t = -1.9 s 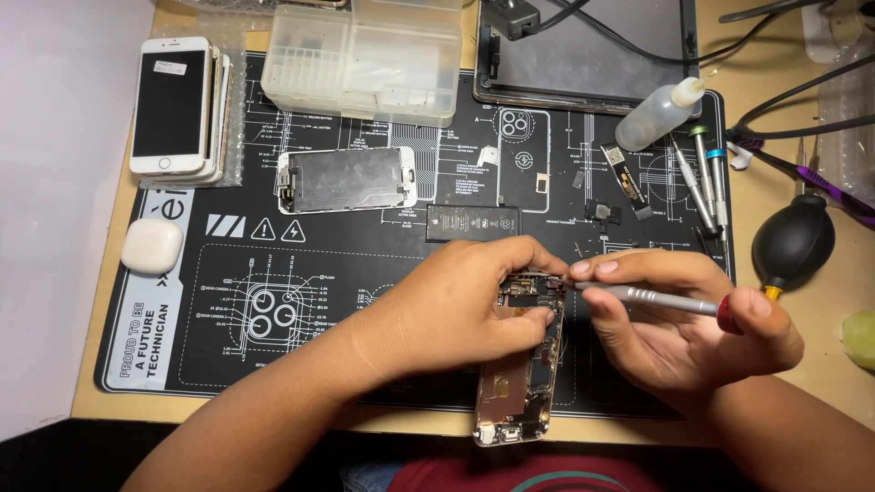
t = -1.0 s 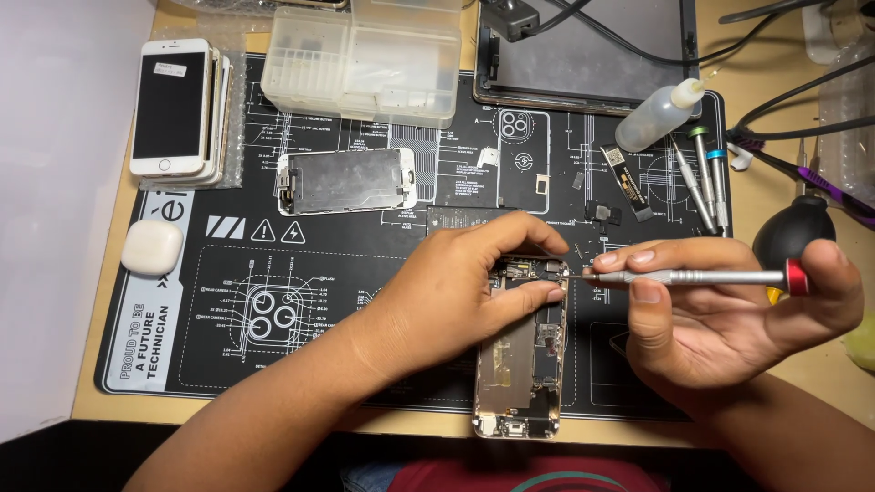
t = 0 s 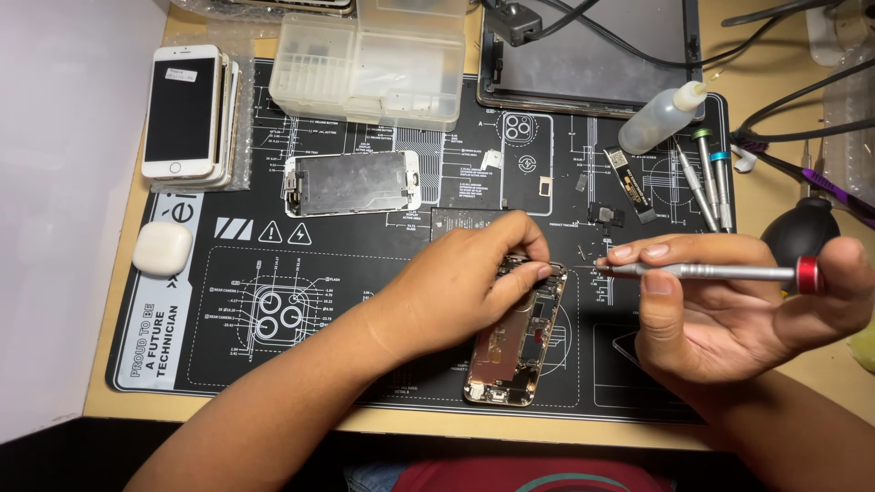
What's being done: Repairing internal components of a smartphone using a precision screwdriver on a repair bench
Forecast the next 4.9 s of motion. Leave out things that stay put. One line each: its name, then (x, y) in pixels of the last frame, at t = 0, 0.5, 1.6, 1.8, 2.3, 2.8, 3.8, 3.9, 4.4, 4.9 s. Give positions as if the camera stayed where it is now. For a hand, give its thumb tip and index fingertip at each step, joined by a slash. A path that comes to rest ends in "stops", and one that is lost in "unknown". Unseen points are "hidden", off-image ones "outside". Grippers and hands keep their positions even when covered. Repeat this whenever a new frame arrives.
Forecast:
silver precision screwdriver with red cap: (711, 272) (643, 274) (640, 280) (636, 297) (646, 296) (640, 288) (617, 265) (607, 260) (583, 254) (573, 253)
left hand: (543, 272)/(536, 262) (534, 262)/(523, 257) (531, 258)/(523, 252) (535, 258)/(526, 253) (536, 255)/(529, 252) (535, 257)/(529, 252) (529, 255)/(520, 245) (530, 259)/(520, 249) (526, 264)/(513, 256) (513, 260)/(501, 255)
right hand: (664, 265)/(838, 260) (598, 274)/(708, 259) (597, 278)/(714, 277) (583, 293)/(705, 315) (599, 296)/(718, 313) (595, 299)/(710, 301) (580, 267)/(665, 258) (578, 270)/(647, 245) (560, 273)/(614, 222) (550, 275)/(600, 218)

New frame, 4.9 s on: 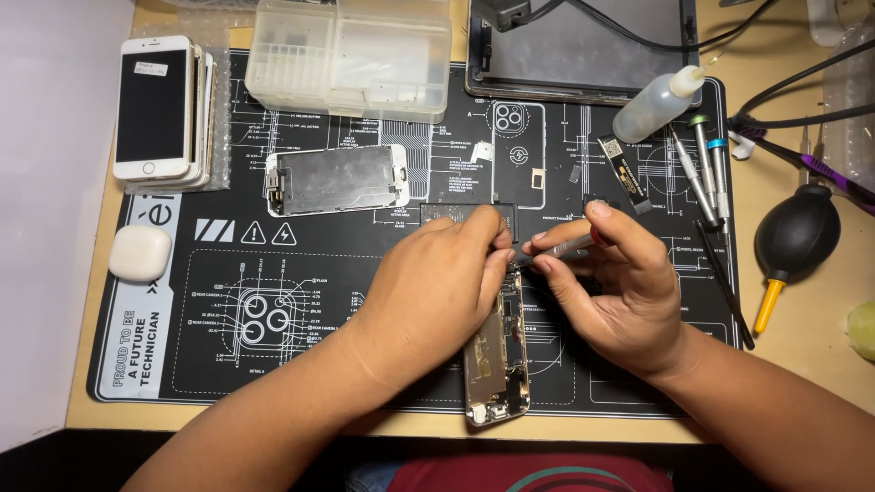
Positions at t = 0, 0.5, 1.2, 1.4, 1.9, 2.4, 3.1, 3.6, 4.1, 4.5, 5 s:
silver precision screwdriver with red cap: (566, 247) (558, 259) (543, 273) (543, 274) (543, 275) (571, 247) (592, 249) (567, 357) (575, 338) (574, 336) (572, 331)
opened smartphone chassis: (496, 343) (496, 357) stops
left hand: (505, 256)/(493, 250) (503, 272)/(489, 262) (477, 288)/(468, 286) (476, 282)/(466, 283) (486, 284)/(469, 285) (494, 279)/(474, 282) (501, 268)/(485, 265) (418, 193)/(410, 195) (215, 148)/(237, 170) (244, 102)/(243, 111) (303, 60)/(304, 67)
right hand: (543, 270)/(594, 211) (543, 281)/(589, 224) (527, 297)/(571, 245) (526, 296)/(569, 248) (526, 297)/(570, 252) (554, 268)/(616, 199) (564, 269)/(652, 213) (542, 348)/(599, 389) (545, 339)/(618, 352) (544, 335)/(617, 347) (541, 332)/(611, 342)

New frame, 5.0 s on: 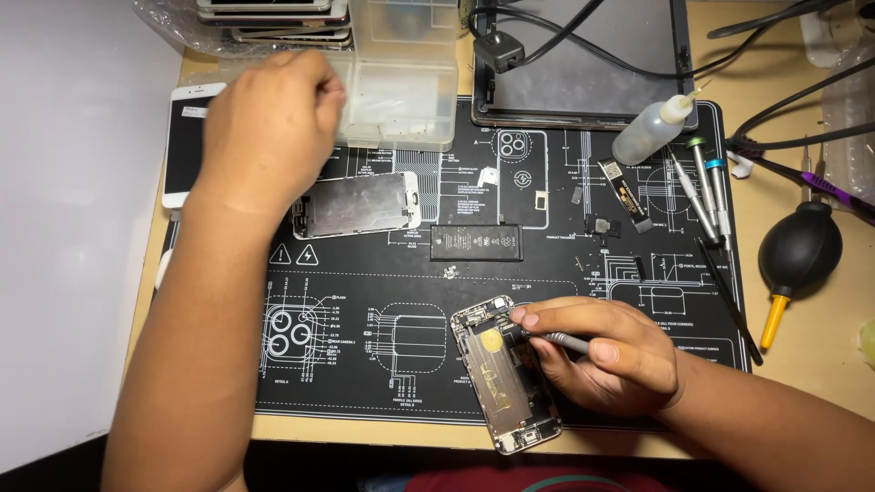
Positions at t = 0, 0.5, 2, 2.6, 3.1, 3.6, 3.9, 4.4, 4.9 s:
silver precision screwdriver with red cap: (567, 342) (567, 333) (575, 324) (593, 312) (592, 312) (593, 310) (595, 300) (577, 294) (568, 292)
left hand: (325, 98)/(326, 103) (364, 93)/(352, 88) (366, 97)/(368, 93) (368, 123)/(383, 115) (382, 138)/(393, 124) (385, 138)/(390, 130) (389, 134)/(378, 130) (392, 131)/(387, 129) (396, 125)/(391, 123)
right hand: (541, 343)/(601, 351) (540, 334)/(601, 340) (548, 329)/(608, 323) (560, 326)/(682, 299) (556, 322)/(651, 300) (558, 322)/(654, 296) (564, 315)/(660, 283) (555, 315)/(620, 277) (547, 311)/(605, 269)

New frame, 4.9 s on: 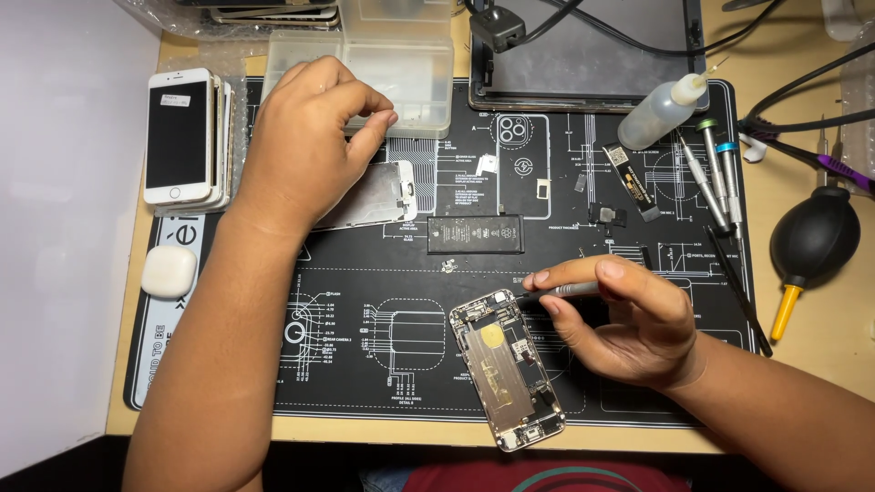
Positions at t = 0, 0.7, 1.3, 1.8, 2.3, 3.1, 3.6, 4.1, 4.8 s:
silver precision screwdriver with red cap: (571, 290) (551, 290) (540, 297) (531, 304) (525, 301) (533, 298) (534, 299) (540, 290) (562, 279)
left hand: (389, 114)/(383, 112) (454, 298)/(462, 290) (475, 296)/(479, 295) (476, 297)/(482, 298) (472, 297)/(480, 300) (474, 298)/(485, 300) (472, 299)/(480, 300) (476, 299)/(483, 295) (490, 300)/(489, 286)
right hand: (550, 308)/(611, 267) (531, 307)/(571, 265) (525, 307)/(547, 276) (527, 311)/(533, 290) (523, 315)/(524, 291) (528, 308)/(536, 284) (523, 315)/(543, 276) (525, 299)/(545, 261) (551, 299)/(597, 239)

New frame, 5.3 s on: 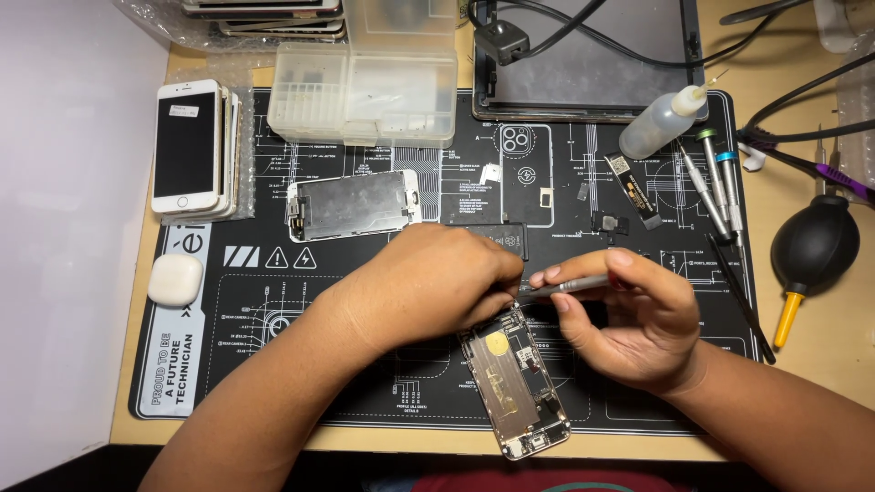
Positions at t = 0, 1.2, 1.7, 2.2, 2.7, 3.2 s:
silver precision screwdriver with red cap: (574, 284) (592, 284) (593, 283) (592, 284) (576, 295) (572, 299)
left hand: (503, 300)/(501, 291) (405, 99)/(401, 101) (400, 101)/(404, 94) (396, 101)/(397, 92) (448, 246)/(443, 250) (457, 301)/(471, 307)
right hand: (554, 305)/(615, 250) (568, 303)/(643, 270) (570, 302)/(646, 268) (569, 300)/(645, 266) (557, 311)/(613, 277) (555, 315)/(603, 282)

